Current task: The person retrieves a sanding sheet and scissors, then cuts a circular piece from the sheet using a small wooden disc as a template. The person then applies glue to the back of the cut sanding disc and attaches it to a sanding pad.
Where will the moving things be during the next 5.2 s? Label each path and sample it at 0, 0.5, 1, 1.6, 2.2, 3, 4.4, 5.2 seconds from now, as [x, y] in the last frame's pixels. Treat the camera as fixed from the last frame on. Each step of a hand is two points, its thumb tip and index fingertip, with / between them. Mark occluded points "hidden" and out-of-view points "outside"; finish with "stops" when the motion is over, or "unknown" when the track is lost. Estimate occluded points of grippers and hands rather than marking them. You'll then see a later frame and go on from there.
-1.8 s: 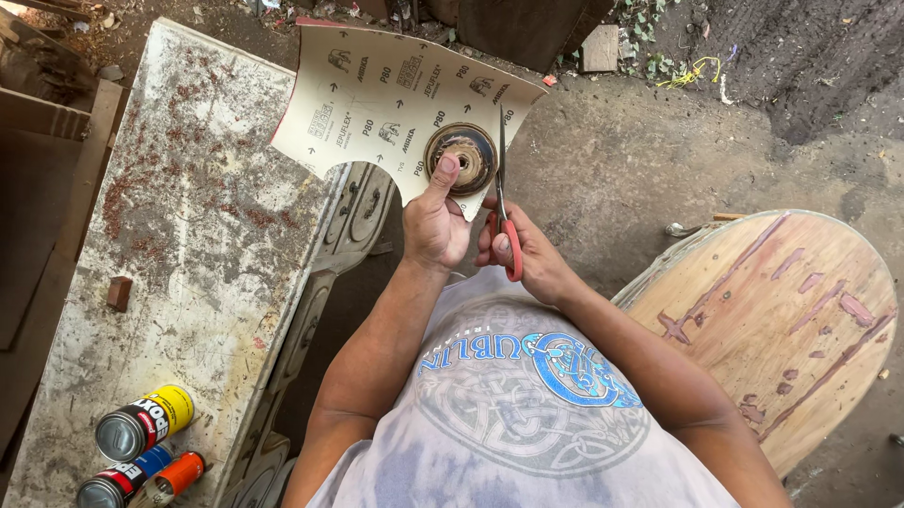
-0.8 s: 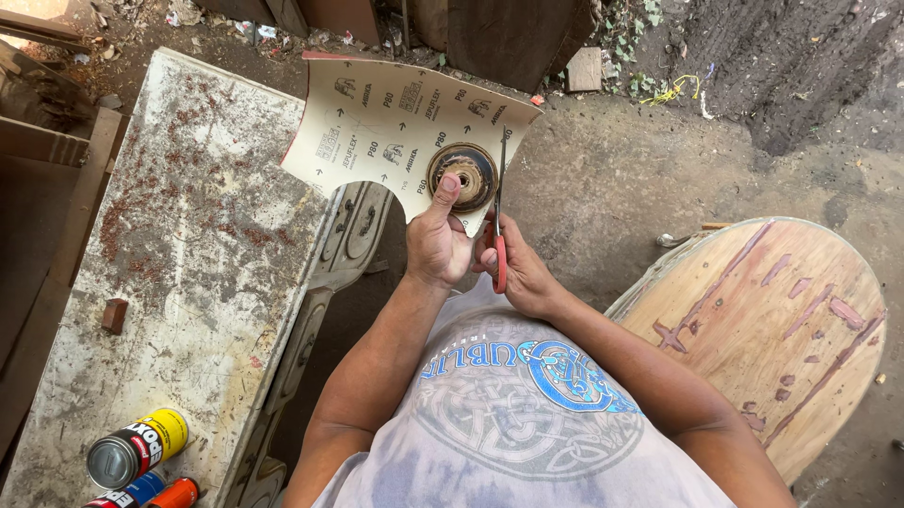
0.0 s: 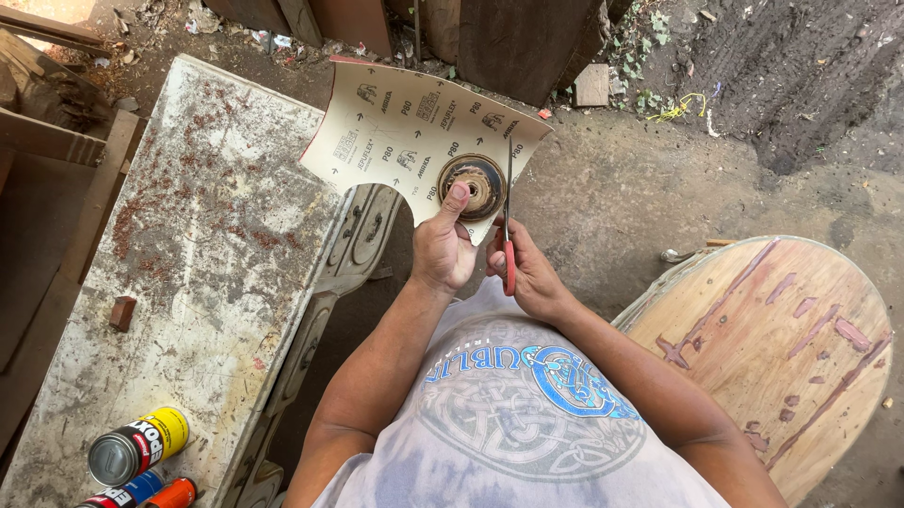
printed sandpaper sheet: [417, 131] [420, 132] [426, 131] [427, 137] [427, 146] [441, 151] [456, 169] [461, 178]
round sanding pad disc: [470, 188] [470, 192] [474, 194] [473, 202] [470, 214] [477, 221] [477, 243] [477, 248]
red-handled scissors: [507, 226] [507, 230] [511, 229] [514, 234] [512, 239] [519, 237] [517, 252] [523, 260]
left hand: [457, 186]/[472, 178] [457, 191]/[470, 182] [461, 193]/[473, 183] [460, 202]/[477, 196] [460, 213]/[470, 205] [469, 220]/[475, 208] [474, 243]/[480, 227] [477, 249]/[484, 232]
right hand: [493, 255]/[489, 217] [494, 260]/[487, 221] [502, 259]/[492, 226] [510, 262]/[494, 234] [509, 270]/[494, 241] [520, 267]/[502, 240] [522, 282]/[505, 258] [525, 289]/[526, 283]

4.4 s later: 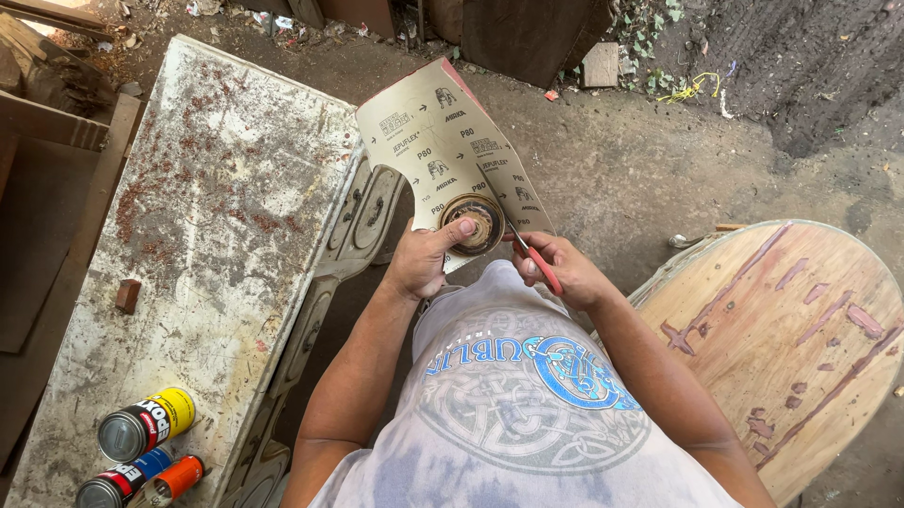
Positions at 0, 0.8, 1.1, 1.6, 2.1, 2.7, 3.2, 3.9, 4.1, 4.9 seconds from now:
printed sandpaper sheet: [449, 148] [455, 158] [461, 158] [491, 146] [491, 155] [473, 159] [467, 162] [468, 168] [471, 169] [474, 173]
round sanding pad disc: [472, 224] [472, 230] [472, 233] [458, 216] [456, 220] [455, 231] [451, 234] stops
red-handled scissors: [514, 234] [520, 243] [519, 243] [501, 229] [497, 233] [497, 242] stops
left hand: [468, 224]/[475, 208] [471, 230]/[479, 213] [472, 233]/[479, 217] [469, 217]/[472, 204] [468, 217]/[473, 202] [456, 229]/[463, 206] [452, 232]/[458, 212] [450, 238]/[458, 218] stops
right hand: [518, 265]/[501, 241] [522, 272]/[523, 266] [522, 271]/[521, 268] [520, 248]/[484, 226] [506, 244]/[491, 227] [501, 263]/[481, 251] [500, 268]/[479, 252] stops

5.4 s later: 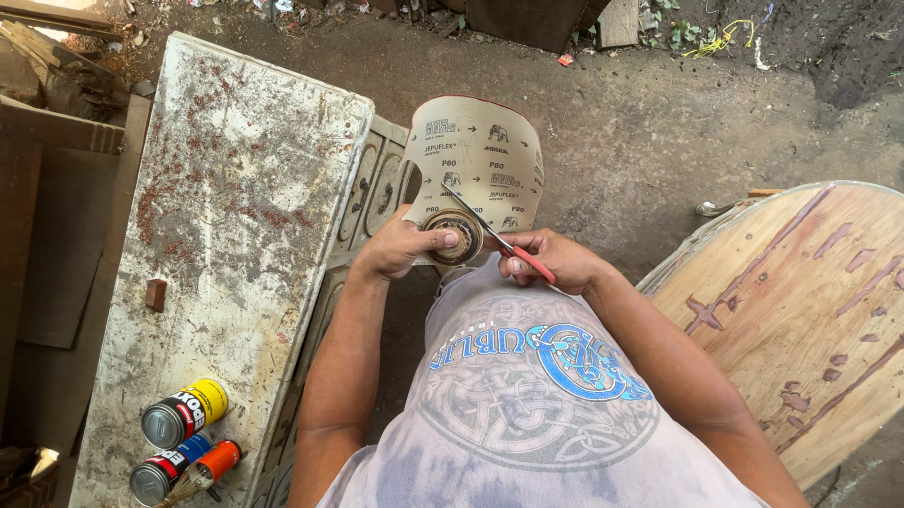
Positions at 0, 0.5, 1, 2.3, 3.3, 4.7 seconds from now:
printed sandpaper sheet: [476, 167] [482, 173] [488, 181] [481, 156] [561, 118] [629, 120]
round sanding pad disc: [452, 237] [452, 237] [456, 240] [449, 227] [516, 200] [526, 159]
red-handled scissors: [499, 240] [497, 239] [500, 240] [514, 241] [561, 173] [599, 153]
left hand: [453, 239]/[462, 213] [454, 240]/[462, 214] [458, 242]/[466, 215] [452, 227]/[457, 202] [519, 198]/[520, 178] [537, 162]/[532, 138]
right hand: [507, 269]/[482, 243] [508, 267]/[483, 243] [506, 267]/[483, 242] [528, 273]/[507, 248] [532, 201]/[544, 169] [553, 165]/[569, 145]

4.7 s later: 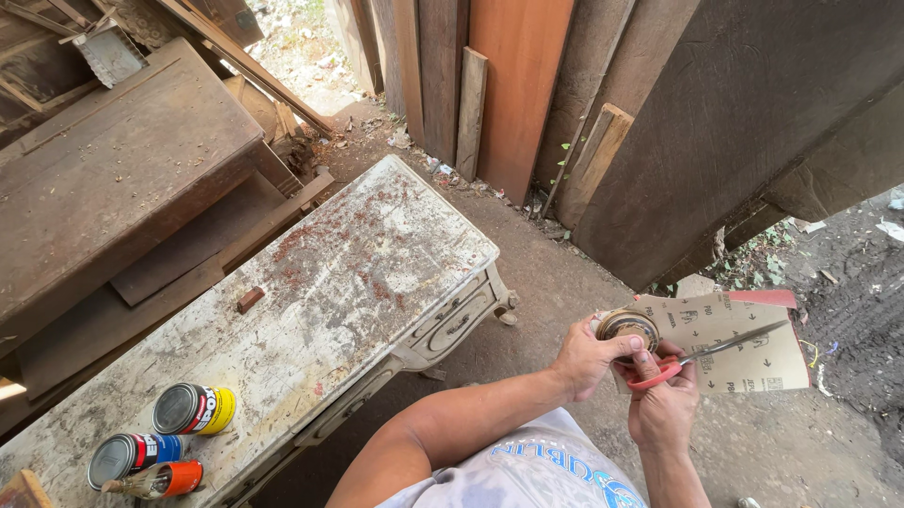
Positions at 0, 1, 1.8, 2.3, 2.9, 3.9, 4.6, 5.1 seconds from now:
printed sandpaper sheet: [720, 343] [653, 320] [654, 348] [660, 350] [660, 353] [658, 353] [675, 358] [667, 362]
round sanding pad disc: [627, 336] [578, 304] [580, 322] [581, 324] [578, 325] [582, 325] stops
red-handled scissors: [685, 360] [619, 378] [599, 372] [598, 373] [587, 380] [606, 373] stops
left hand: [637, 341]/[637, 324] [585, 308]/[586, 292] [589, 322]/[589, 309] [587, 321]/[592, 313] [584, 324]/[591, 316] [584, 321]/[591, 315] [593, 325]/[600, 320] [591, 328]/[597, 321]
right hand: [644, 352]/[661, 344] [636, 394]/[604, 365] [602, 378]/[581, 354] [592, 385]/[576, 361] [577, 395]/[567, 381] [606, 391]/[584, 357] [610, 401]/[587, 365] [609, 404]/[586, 362]

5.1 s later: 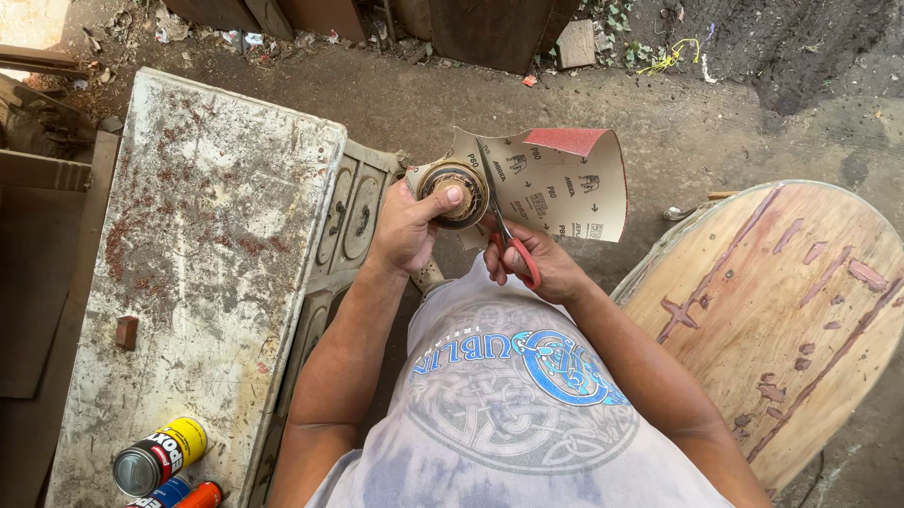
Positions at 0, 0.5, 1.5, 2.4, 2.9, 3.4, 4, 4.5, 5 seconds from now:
printed sandpaper sheet: [548, 183] [549, 184] [536, 206] [523, 217] [521, 221] [504, 236] [321, 270] [171, 313] [154, 295]
round sanding pad disc: [453, 195] [453, 199] [451, 211] [446, 226] [445, 235] [441, 262] [311, 295] [202, 325] [193, 313]
red-handled scissors: [501, 227] [505, 232] [497, 233] [498, 240] [496, 242] [493, 254] [364, 274] [254, 291] [225, 271]
left hand: [456, 191]/[461, 175] [457, 196]/[461, 179] [458, 209]/[461, 191] [455, 225]/[455, 207] [455, 236]/[453, 216] [452, 263]/[447, 244] [316, 299]/[318, 279] [204, 328]/[210, 307] [193, 317]/[198, 293]
right hand: [511, 257]/[477, 218] [512, 259]/[481, 224] [503, 259]/[474, 229] [501, 270]/[479, 233] [505, 269]/[476, 239] [509, 283]/[474, 255] [373, 298]/[356, 279] [258, 310]/[254, 299] [233, 281]/[231, 283]

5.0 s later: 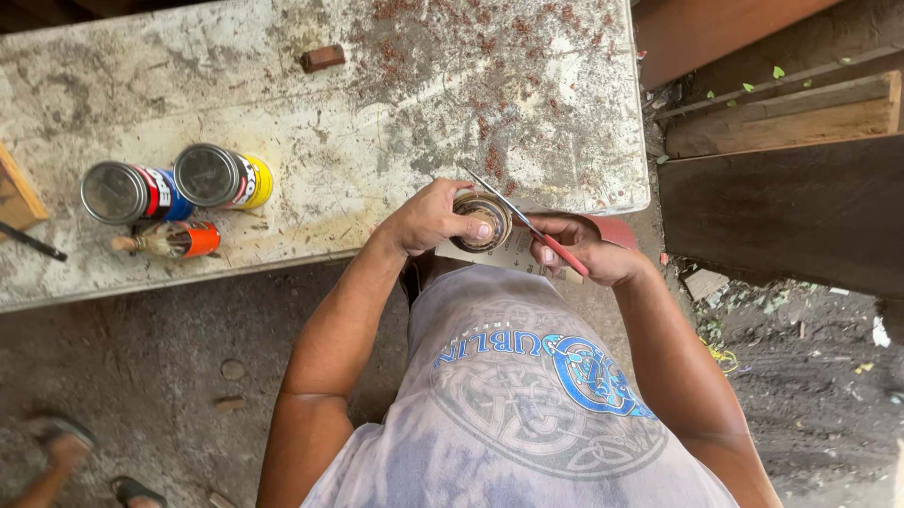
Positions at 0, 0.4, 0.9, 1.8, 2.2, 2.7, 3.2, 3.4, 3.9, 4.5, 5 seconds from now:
printed sandpaper sheet: [544, 237] [544, 223] [518, 205] [443, 150] stops
round sanding pad disc: [480, 222] [486, 211] [464, 201] [460, 200] [489, 177] [469, 177] [466, 177] [479, 189] [480, 191] [483, 197] [485, 208]
red-handled scissors: [534, 229] [544, 217] [520, 202] [491, 174] [547, 154] [546, 227] [541, 230] [536, 218] [531, 217] [532, 222] [540, 227]
left hand: [486, 233]/[496, 209] [492, 224]/[501, 201] [466, 212]/[478, 192] [467, 216]/[469, 173] [490, 182]/[496, 161] [469, 180]/[478, 162] [467, 180]/[478, 159] [481, 191]/[491, 168] [481, 189]/[490, 172] [481, 196]/[493, 178] [487, 211]/[496, 186]
right hand: [542, 256]/[512, 227] [556, 243]/[525, 217] [530, 231]/[504, 206] [477, 207]/[476, 174] [516, 185]/[529, 154] [529, 262]/[527, 202] [531, 273]/[521, 205] [526, 262]/[519, 201] [518, 258]/[510, 198] [524, 266]/[511, 202] [535, 270]/[518, 214]

